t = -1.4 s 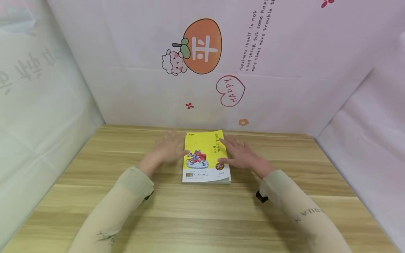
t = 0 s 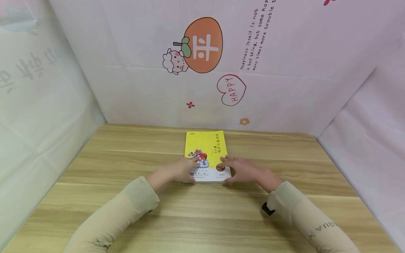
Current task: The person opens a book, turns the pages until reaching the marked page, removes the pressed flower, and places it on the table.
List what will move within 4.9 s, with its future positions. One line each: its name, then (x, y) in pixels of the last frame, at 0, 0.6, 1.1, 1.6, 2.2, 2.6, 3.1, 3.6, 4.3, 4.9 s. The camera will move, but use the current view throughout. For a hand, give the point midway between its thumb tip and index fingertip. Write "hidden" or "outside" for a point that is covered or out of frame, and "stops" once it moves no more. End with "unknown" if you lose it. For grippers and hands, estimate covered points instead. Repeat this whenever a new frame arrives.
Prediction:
yellow paperback book: (206, 156) (207, 156) (207, 156) (207, 156) (207, 156) (207, 155) (205, 155) (199, 155) (194, 155) (193, 156)
left hand: (203, 174) (205, 175) (211, 173) (213, 175) (212, 172) (209, 165) (197, 140) (179, 138) (183, 151) (185, 156)
right hand: (224, 175) (224, 173) (224, 169) (221, 160) (222, 154) (227, 159) (224, 172) (224, 172) (224, 172) (225, 175)

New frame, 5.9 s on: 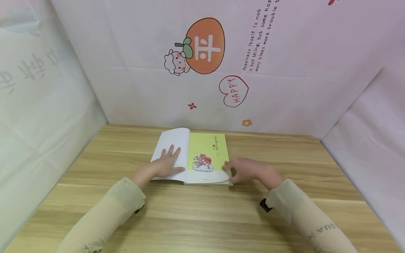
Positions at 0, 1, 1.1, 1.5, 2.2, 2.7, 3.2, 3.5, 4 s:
right hand: (231, 174) (212, 160) (210, 161) (201, 164) (186, 172) (186, 172) (210, 177) (218, 178) (222, 177)

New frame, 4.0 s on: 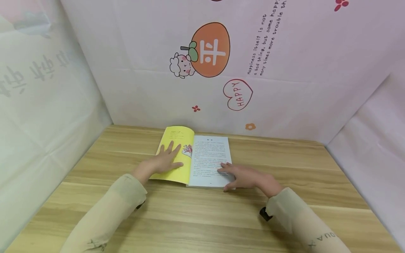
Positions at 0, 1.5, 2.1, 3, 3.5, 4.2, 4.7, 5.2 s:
right hand: (225, 180) (226, 168) (217, 168) (196, 175) (190, 176) (205, 171) (220, 175) (230, 182)

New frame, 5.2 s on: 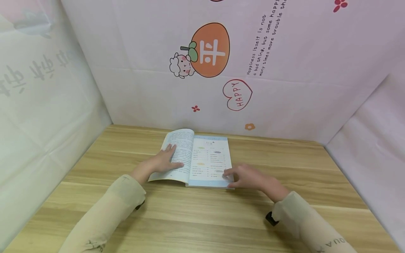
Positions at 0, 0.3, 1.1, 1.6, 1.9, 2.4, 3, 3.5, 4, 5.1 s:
right hand: (229, 182) (231, 185) (234, 181) (229, 163) (222, 161) (210, 165) (194, 170) (188, 171) (193, 170) (222, 176)

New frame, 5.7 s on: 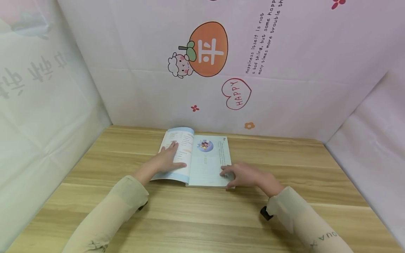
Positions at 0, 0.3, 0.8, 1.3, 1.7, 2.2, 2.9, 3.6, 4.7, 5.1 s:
right hand: (228, 183) (230, 181) (231, 167) (221, 160) (212, 162) (202, 166) (190, 170) (188, 171) (218, 178) (223, 182)

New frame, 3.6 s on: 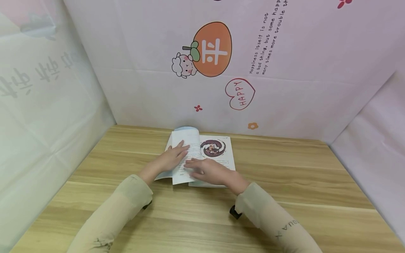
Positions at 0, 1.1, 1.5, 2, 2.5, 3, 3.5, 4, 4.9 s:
right hand: (191, 171) (221, 178) (226, 182) (229, 182) (236, 179) (235, 166) (223, 159) (211, 157) (197, 170)

